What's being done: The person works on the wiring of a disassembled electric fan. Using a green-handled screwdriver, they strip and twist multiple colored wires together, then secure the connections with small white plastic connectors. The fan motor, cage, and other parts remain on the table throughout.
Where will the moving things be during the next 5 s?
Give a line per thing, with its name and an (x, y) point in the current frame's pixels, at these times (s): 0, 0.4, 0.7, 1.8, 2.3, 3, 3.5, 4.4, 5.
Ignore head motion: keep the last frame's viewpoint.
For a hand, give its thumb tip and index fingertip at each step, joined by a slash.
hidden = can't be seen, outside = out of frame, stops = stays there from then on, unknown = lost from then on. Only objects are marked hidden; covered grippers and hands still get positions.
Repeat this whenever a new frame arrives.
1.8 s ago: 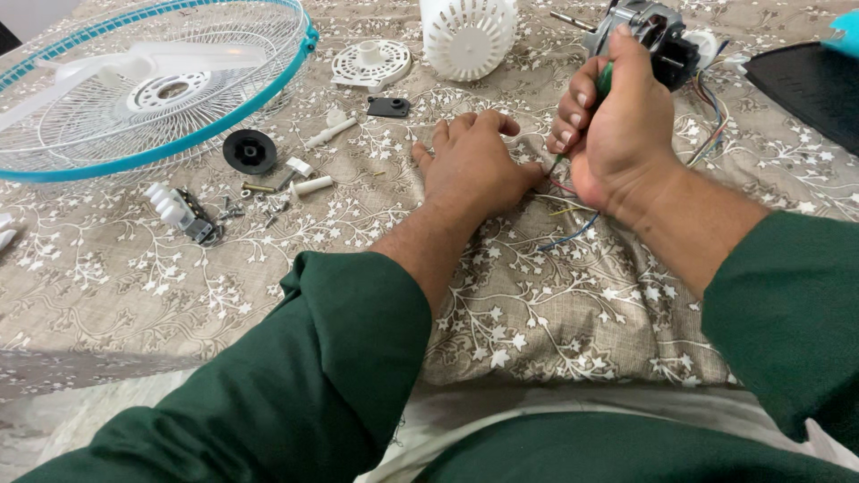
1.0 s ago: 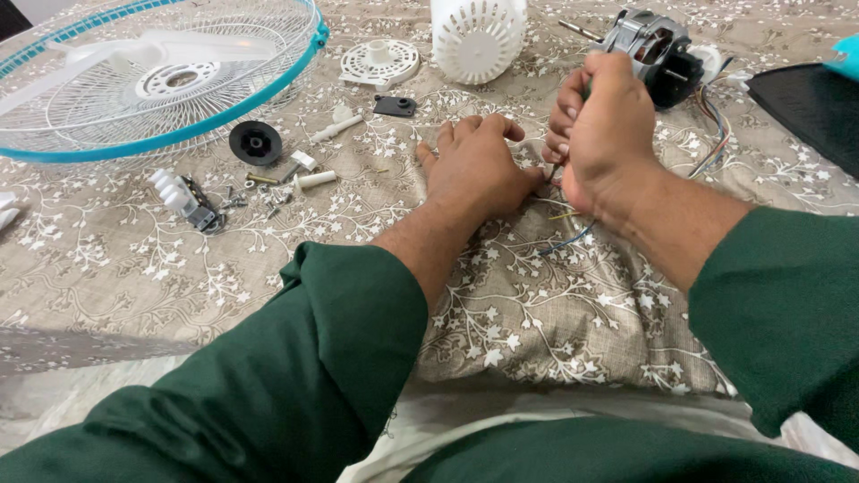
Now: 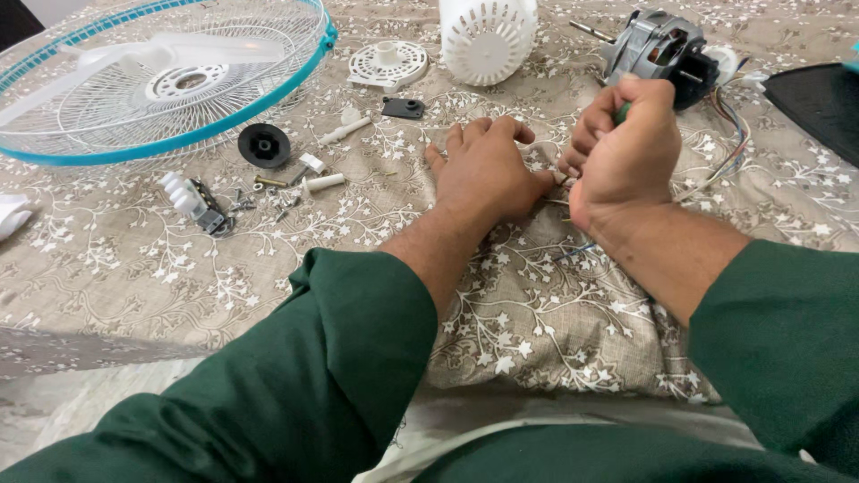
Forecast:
green-handled screwdriver: (612, 126) (594, 102) (616, 123) (612, 189) (625, 179) (617, 183) (613, 185) (625, 177) (641, 164)
bundle of colored motor wires: (566, 204) (571, 204) (566, 204) (582, 209) (590, 205) (585, 208) (582, 205) (588, 198) (596, 203)
left hand: (554, 182)/(523, 136) (556, 181)/(523, 135) (555, 184)/(522, 138) (555, 193)/(549, 180) (569, 177)/(571, 167) (571, 180)/(565, 174) (573, 185)/(563, 178) (583, 175)/(568, 168) (576, 183)/(557, 185)
right hand: (629, 77)/(615, 119) (608, 50)/(600, 94) (640, 74)/(619, 125) (584, 205)/(595, 198) (588, 183)/(591, 170) (586, 185)/(590, 176) (588, 184)/(593, 178) (588, 169)/(613, 195) (606, 171)/(625, 191)

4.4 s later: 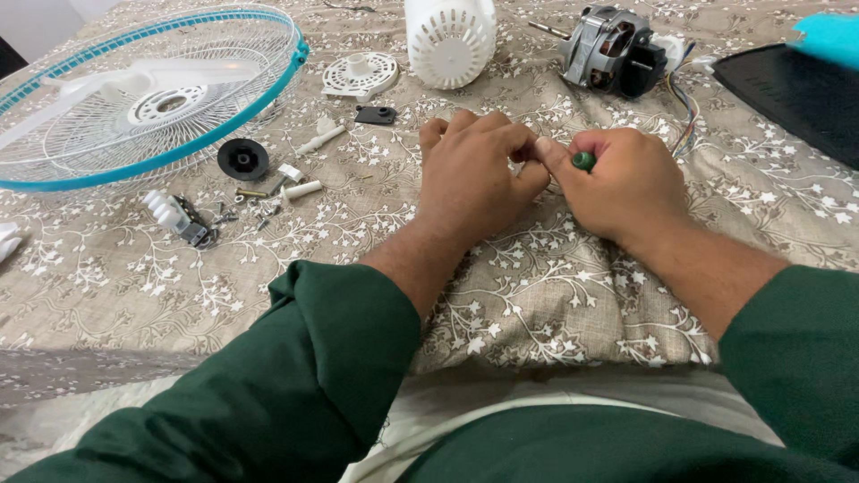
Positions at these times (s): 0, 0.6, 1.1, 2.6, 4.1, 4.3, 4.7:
green-handled screwdriver: (584, 161) (596, 147) (618, 139) (597, 147) (591, 157) (593, 158) (581, 174)
bundle of colored motor wires: (550, 182) (558, 187) (577, 194) (562, 191) (560, 194) stops
left hand: (542, 161)/(529, 156) (537, 169)/(521, 173) (500, 137)/(494, 139) (508, 152)/(502, 128) (515, 176)/(507, 159) stops
right hand: (549, 156)/(576, 179) (565, 156)/(585, 173) (574, 122)/(601, 161) (559, 140)/(573, 150) (559, 151)/(568, 137) (574, 158)/(588, 136) (551, 182)/(566, 168)

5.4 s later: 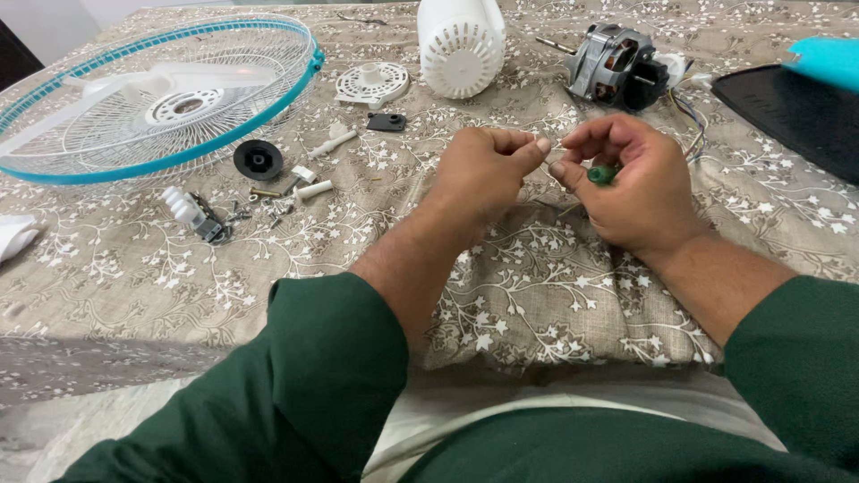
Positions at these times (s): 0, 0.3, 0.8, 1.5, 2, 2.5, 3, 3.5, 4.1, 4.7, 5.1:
green-handled screwdriver: (601, 174) (657, 138) (629, 178) (622, 197) (620, 203) (623, 200) (622, 199) (623, 201) (648, 181) (633, 200) (614, 211)
bundle of colored motor wires: (566, 199) (597, 177) (571, 188) (570, 208) (569, 208) (570, 206) (572, 206) (569, 207) (587, 200) (571, 198) (565, 212)
left hand: (543, 147)/(538, 154) (539, 135)/(539, 142) (527, 143)/(530, 149) (535, 233)/(529, 227) (529, 206)/(508, 196) (530, 217)/(529, 200) (535, 209)/(530, 203) (503, 194)/(494, 189) (501, 196)/(494, 198) (486, 153)/(479, 171) (468, 153)/(466, 169)
right hand: (556, 167)/(568, 145) (605, 124)/(613, 113) (590, 195)/(586, 176) (584, 215)/(593, 201) (582, 224)/(590, 211) (585, 219)/(592, 207) (586, 215)/(593, 204) (588, 216)/(594, 205) (607, 185)/(613, 177) (585, 218)/(597, 186) (574, 226)/(582, 215)

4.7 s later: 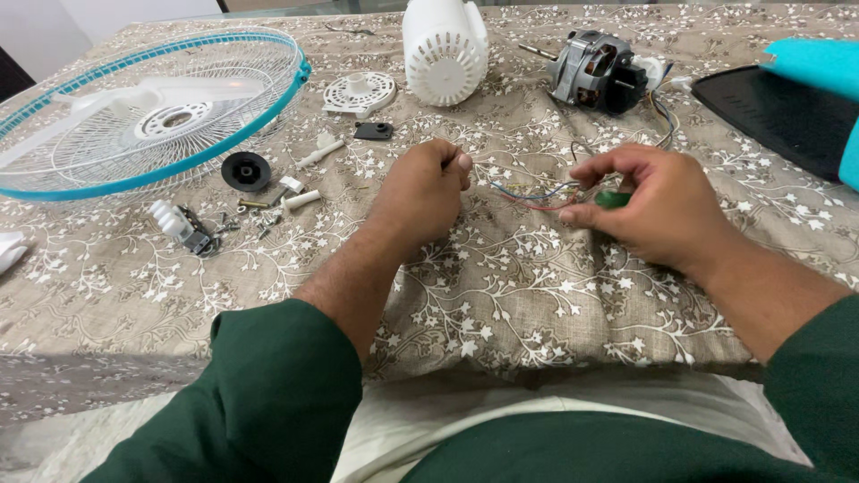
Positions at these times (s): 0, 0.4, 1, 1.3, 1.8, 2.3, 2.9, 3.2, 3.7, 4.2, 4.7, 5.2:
green-handled screwdriver: (613, 199) (595, 210) (603, 214) (612, 211) (671, 130) (609, 126) (608, 129) (583, 167) (606, 163) (601, 139) (571, 146) (562, 150)
bundle of colored motor wires: (553, 199) (549, 212) (553, 218) (561, 220) (593, 174) (561, 157) (555, 154) (538, 169) (557, 176) (545, 177) (529, 198) (528, 200)
left hand: (468, 156)/(463, 174) (451, 156)/(450, 172) (455, 162)/(449, 169) (458, 163)/(451, 169) (464, 188)/(458, 177) (476, 189)/(462, 153) (486, 183)/(483, 174) (492, 197)/(487, 190) (504, 222)/(502, 211) stops
right hand: (567, 217)/(578, 186) (558, 226)/(566, 215) (576, 246)/(565, 221) (584, 245)/(587, 232) (644, 151)/(631, 144) (580, 138)/(618, 92) (566, 146)/(599, 111) (550, 198)/(556, 180) (568, 199)/(569, 166) (628, 48)/(625, 98) (588, 81)/(584, 130) (581, 87)/(578, 137)

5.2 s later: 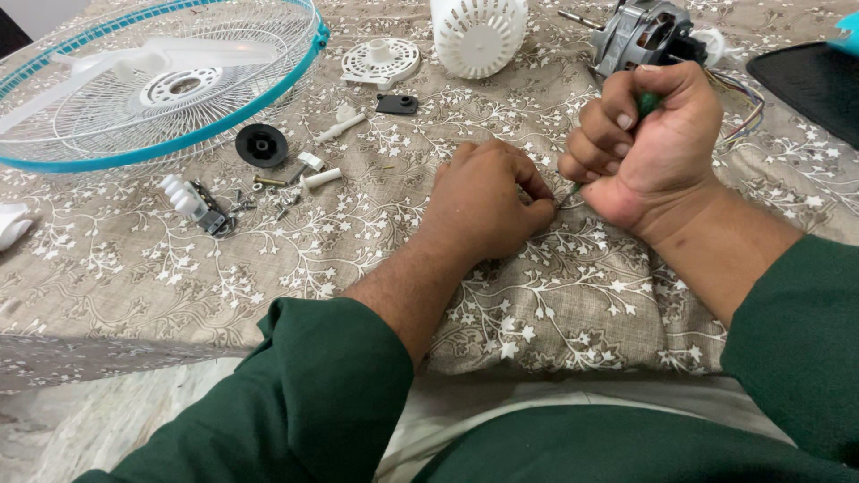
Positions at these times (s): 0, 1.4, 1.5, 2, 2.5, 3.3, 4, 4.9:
green-handled screwdriver: (617, 138) (614, 134) (613, 136) (609, 133) (604, 138) (603, 140) (615, 129) (596, 130)
left hand: (544, 215)/(538, 202) (554, 198)/(490, 135) (555, 196)/(491, 135) (554, 196)/(491, 138) (547, 195)/(491, 140) stops
right hand: (648, 65)/(638, 124) (640, 62)/(632, 123) (638, 65)/(630, 126) (635, 63)/(629, 124) (625, 72)/(622, 126) (617, 77)/(616, 129) (640, 54)/(637, 111) (612, 62)/(613, 113)

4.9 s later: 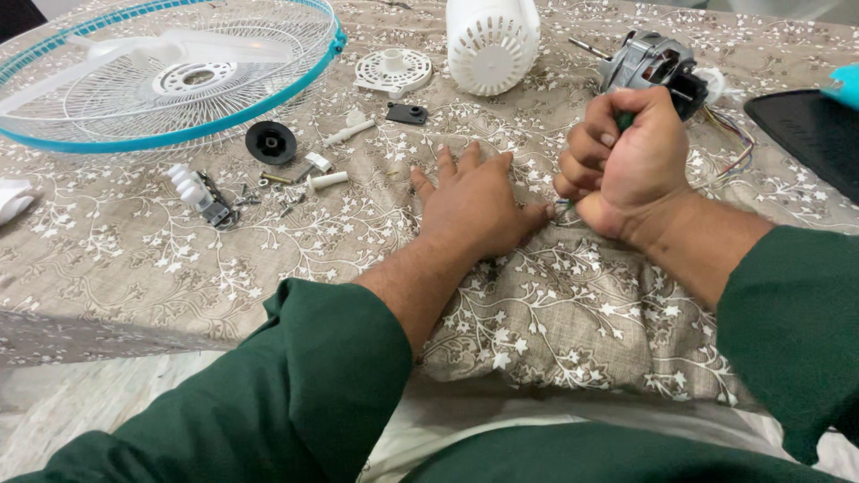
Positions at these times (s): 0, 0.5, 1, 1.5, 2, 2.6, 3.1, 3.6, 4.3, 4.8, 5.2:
green-handled screwdriver: (601, 156) (592, 169) (619, 205) (641, 182) (627, 187) (620, 205) (638, 193) (635, 192) (635, 192) (640, 191) (598, 234)
bundle of colored motor wires: (566, 213) (559, 213) (570, 203) (587, 202) (576, 204) (570, 199) (583, 198) (579, 199) (577, 199) (576, 202) (630, 181)
right hand: (621, 92)/(618, 141) (608, 111)/(604, 159) (636, 189)/(632, 231) (707, 130)/(690, 172) (666, 139)/(664, 187) (637, 190)/(644, 216) (698, 144)/(685, 180) (692, 143)/(680, 180) (693, 143)/(679, 180) (654, 156)/(659, 193) (619, 246)/(614, 255)

